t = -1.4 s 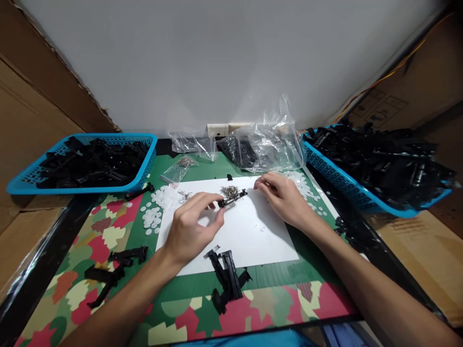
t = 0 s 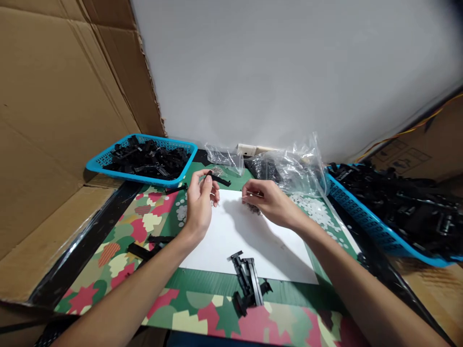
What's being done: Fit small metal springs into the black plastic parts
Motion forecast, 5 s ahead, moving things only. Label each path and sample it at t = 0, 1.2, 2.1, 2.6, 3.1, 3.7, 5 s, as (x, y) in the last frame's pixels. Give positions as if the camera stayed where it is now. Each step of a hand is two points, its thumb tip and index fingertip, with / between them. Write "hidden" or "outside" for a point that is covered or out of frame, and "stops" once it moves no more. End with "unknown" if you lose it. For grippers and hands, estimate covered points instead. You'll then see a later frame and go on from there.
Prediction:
black plastic part: (216, 179) (258, 233) (243, 233) (241, 229) (239, 229) (241, 227) (254, 221)
thin metal pick tool: hidden (290, 223) hidden hidden hidden hidden (281, 218)
left hand: (213, 174)/(211, 174) (256, 237)/(248, 226) (253, 224)/(255, 224) (252, 220)/(255, 217) (250, 218)/(253, 218) (253, 218)/(254, 216) (261, 228)/(264, 222)
right hand: (244, 196)/(244, 200) (267, 218)/(272, 218) (261, 216)/(263, 208) (259, 217)/(260, 211) (258, 213)/(260, 212) (257, 214)/(257, 219) (269, 222)/(271, 230)

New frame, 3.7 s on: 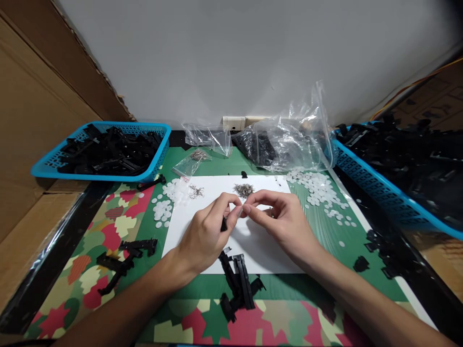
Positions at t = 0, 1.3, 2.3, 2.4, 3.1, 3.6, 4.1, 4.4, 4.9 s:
black plastic part: (224, 224) (240, 212) (242, 214) (241, 214) (243, 215) (250, 215) (254, 217) stops
left hand: (238, 210)/(240, 207) (249, 220)/(253, 213) (253, 222)/(255, 215) (252, 221)/(255, 214) (251, 221)/(255, 215) (249, 225)/(259, 213) (248, 229)/(257, 221) stops
right hand: (241, 207)/(243, 212) (261, 210)/(264, 218) (262, 207)/(257, 210) (262, 208)/(257, 208) (263, 212)/(259, 214) (280, 177)/(268, 198) (266, 186)/(268, 208) (264, 188)/(268, 210) (263, 188)/(267, 211)

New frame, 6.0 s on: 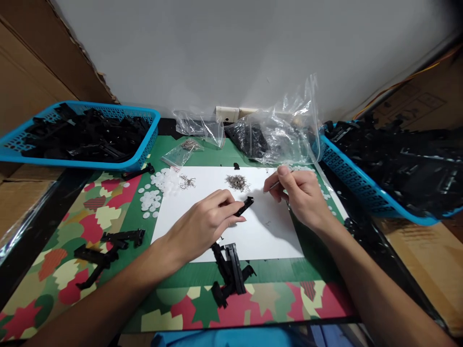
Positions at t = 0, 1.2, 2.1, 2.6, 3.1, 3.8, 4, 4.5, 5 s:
black plastic part: (244, 206) (242, 207) (243, 207) (244, 206) (243, 205) (242, 186) (243, 185) hidden hidden
thin metal pick tool: (274, 186) (267, 201) (261, 191) (261, 190) (261, 188) hidden hidden hidden hidden
left hand: (242, 217)/(249, 209) (242, 218)/(244, 215) (241, 217)/(248, 210) (241, 217)/(247, 213) (241, 214)/(249, 208) (235, 192)/(239, 185) (237, 193)/(242, 183) (226, 186)/(235, 185) (215, 181)/(227, 181)
right hand: (277, 166)/(268, 194) (257, 201)/(259, 208) (262, 179)/(259, 196) (257, 184)/(260, 204) (256, 185)/(259, 205) (262, 185)/(255, 181) (263, 184)/(255, 179) (433, 109)/(441, 109) (389, 107)/(380, 119)

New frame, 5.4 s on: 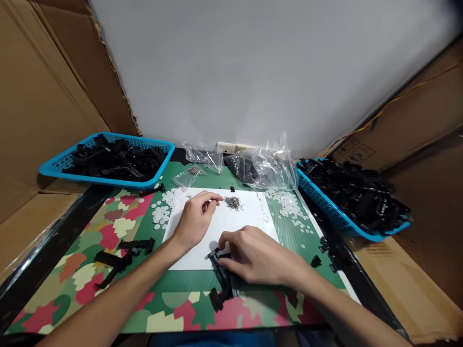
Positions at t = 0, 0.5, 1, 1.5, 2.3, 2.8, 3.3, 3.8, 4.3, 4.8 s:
black plastic part: (233, 280) (240, 252) (234, 218) (236, 207) (216, 199) (220, 205) (221, 207) stops
left hand: (215, 200)/(223, 200) (218, 205)/(228, 206) (224, 202)/(233, 206) (233, 213)/(232, 216) (223, 193)/(221, 206) (226, 197)/(225, 210) (227, 200)/(227, 213) (227, 199)/(226, 214) (232, 205)/(230, 214) (231, 207)/(230, 214)
right hand: (221, 262)/(221, 254) (235, 240)/(230, 240) (237, 220)/(232, 212) (246, 206)/(242, 200) (250, 200)/(248, 200) (248, 203)/(247, 206) (246, 203)/(244, 205) (250, 199)/(249, 201) (233, 207)/(233, 211) (232, 208)/(231, 210)

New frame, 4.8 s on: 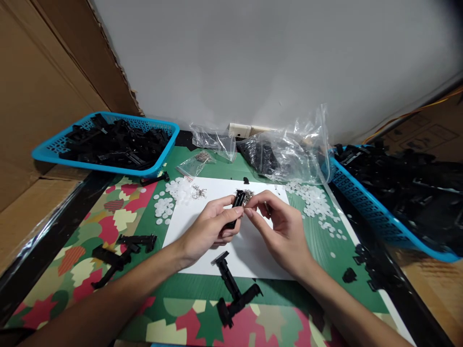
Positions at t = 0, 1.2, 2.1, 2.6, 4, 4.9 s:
left hand: (247, 207)/(245, 215) (246, 203)/(242, 213) (243, 202)/(249, 202) (244, 206)/(250, 209) (243, 204)/(244, 209) (249, 212)/(245, 217)
right hand: (248, 208)/(247, 210) (249, 211)/(249, 214) (254, 217)/(249, 221) (257, 216)/(247, 223) (248, 218)/(245, 222) (248, 222)/(243, 228)

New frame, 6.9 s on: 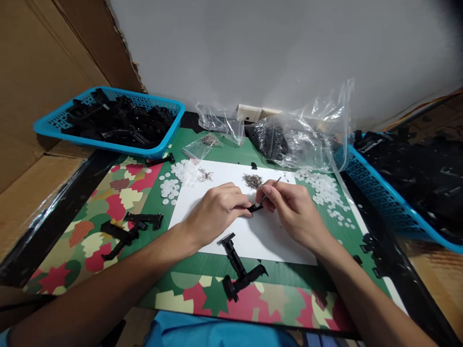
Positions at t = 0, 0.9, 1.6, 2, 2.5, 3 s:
black plastic part: (255, 207) (251, 207) (258, 183) (185, 119) (189, 124) (185, 138)
left hand: (250, 211)/(252, 210) (242, 202)/(250, 211) (246, 187)/(250, 178) (175, 122)/(177, 122) (178, 126)/(183, 128) (186, 133)/(191, 137)
right hand: (262, 185)/(259, 205) (259, 192)/(255, 206) (295, 168)/(288, 181) (224, 183)/(223, 181) (217, 174)/(216, 179) (222, 176)/(220, 179)

